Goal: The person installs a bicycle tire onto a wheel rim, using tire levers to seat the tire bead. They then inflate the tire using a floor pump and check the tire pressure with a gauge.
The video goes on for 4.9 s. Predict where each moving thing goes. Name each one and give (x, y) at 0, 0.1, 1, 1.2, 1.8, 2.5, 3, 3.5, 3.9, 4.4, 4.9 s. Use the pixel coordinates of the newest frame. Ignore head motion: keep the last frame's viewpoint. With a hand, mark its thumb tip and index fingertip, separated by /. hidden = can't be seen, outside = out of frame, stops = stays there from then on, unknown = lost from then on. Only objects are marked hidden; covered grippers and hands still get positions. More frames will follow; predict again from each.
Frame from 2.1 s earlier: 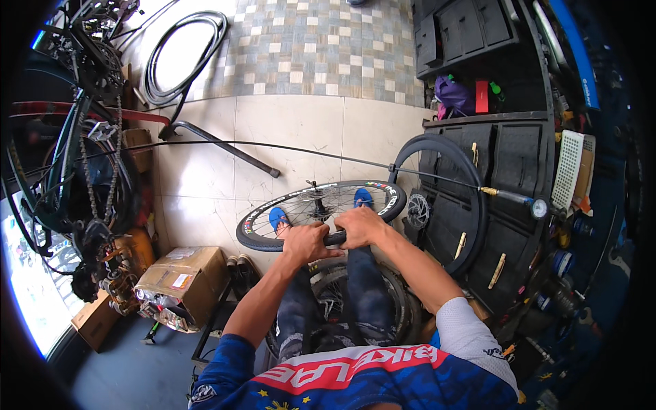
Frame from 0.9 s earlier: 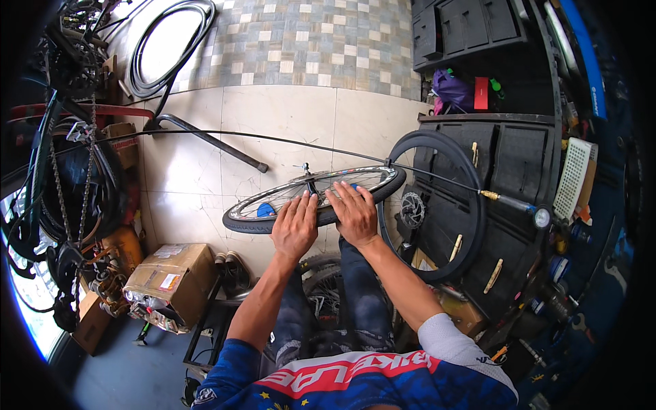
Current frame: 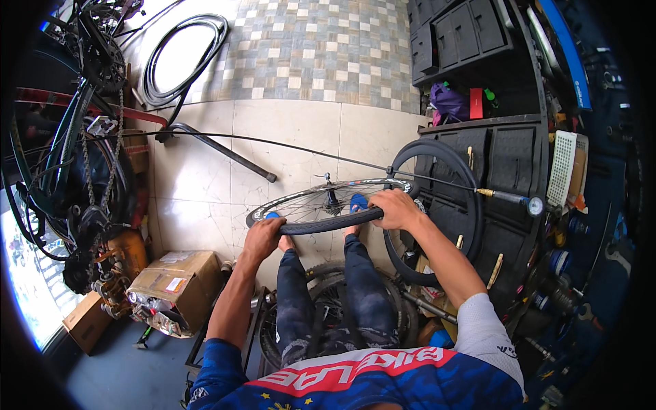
bicycle wheel with black tire and white-lettered rim: (332, 204) (333, 203) (324, 200) (324, 208) (328, 214) (322, 220) (323, 216) (326, 208) (336, 217) (330, 217) (332, 208)
left hand: (285, 234)/(286, 219) (286, 234)/(290, 222) (325, 221)/(326, 205) (328, 240)/(322, 227) (311, 256)/(304, 234) (321, 264)/(306, 249) (326, 257)/(316, 241) (319, 237)/(323, 221) (312, 248)/(313, 235) (327, 252)/(311, 236) (320, 225)/(323, 217)
right hand: (371, 224)/(371, 204) (368, 226)/(366, 200) (350, 216)/(343, 199) (347, 232)/(341, 218) (359, 241)/(355, 230) (339, 250)/(337, 239) (348, 247)/(347, 235) (354, 227)/(354, 215) (361, 252)/(358, 227) (339, 243)/(344, 229) (350, 223)/(347, 212)

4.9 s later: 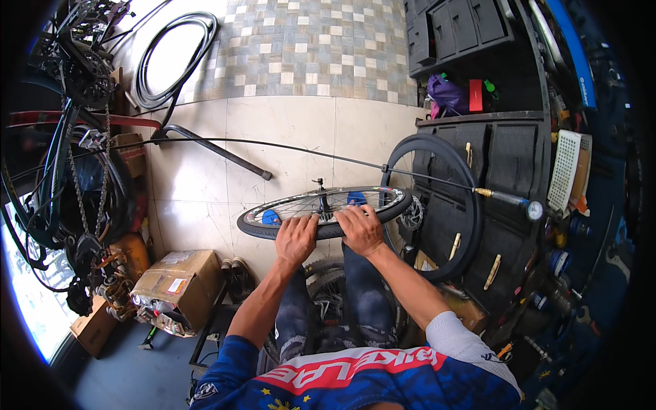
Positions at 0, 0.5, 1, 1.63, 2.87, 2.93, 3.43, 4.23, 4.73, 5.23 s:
bicycle wheel with black tire and white-lettered rim: (325, 210) (334, 220) (310, 222) (313, 211) (317, 239) (317, 239) (319, 233) (324, 218) (314, 224) (315, 229)
left hand: (313, 228)/(316, 219) (292, 251)/(294, 243) (314, 263)/(297, 246) (306, 227)/(310, 212) (299, 292)/(302, 281) (301, 294)/(304, 286) (303, 284)/(304, 274) (299, 254)/(302, 232) (318, 259)/(321, 246) (314, 281)/(298, 261)
right hand: (343, 226)/(340, 214) (353, 257)/(353, 232) (326, 254)/(328, 242) (341, 225)/(329, 207) (338, 294)/(328, 280) (339, 300)/(329, 284) (342, 281)/(334, 270) (354, 243)/(351, 233) (328, 258)/(327, 240) (337, 274)/(339, 255)

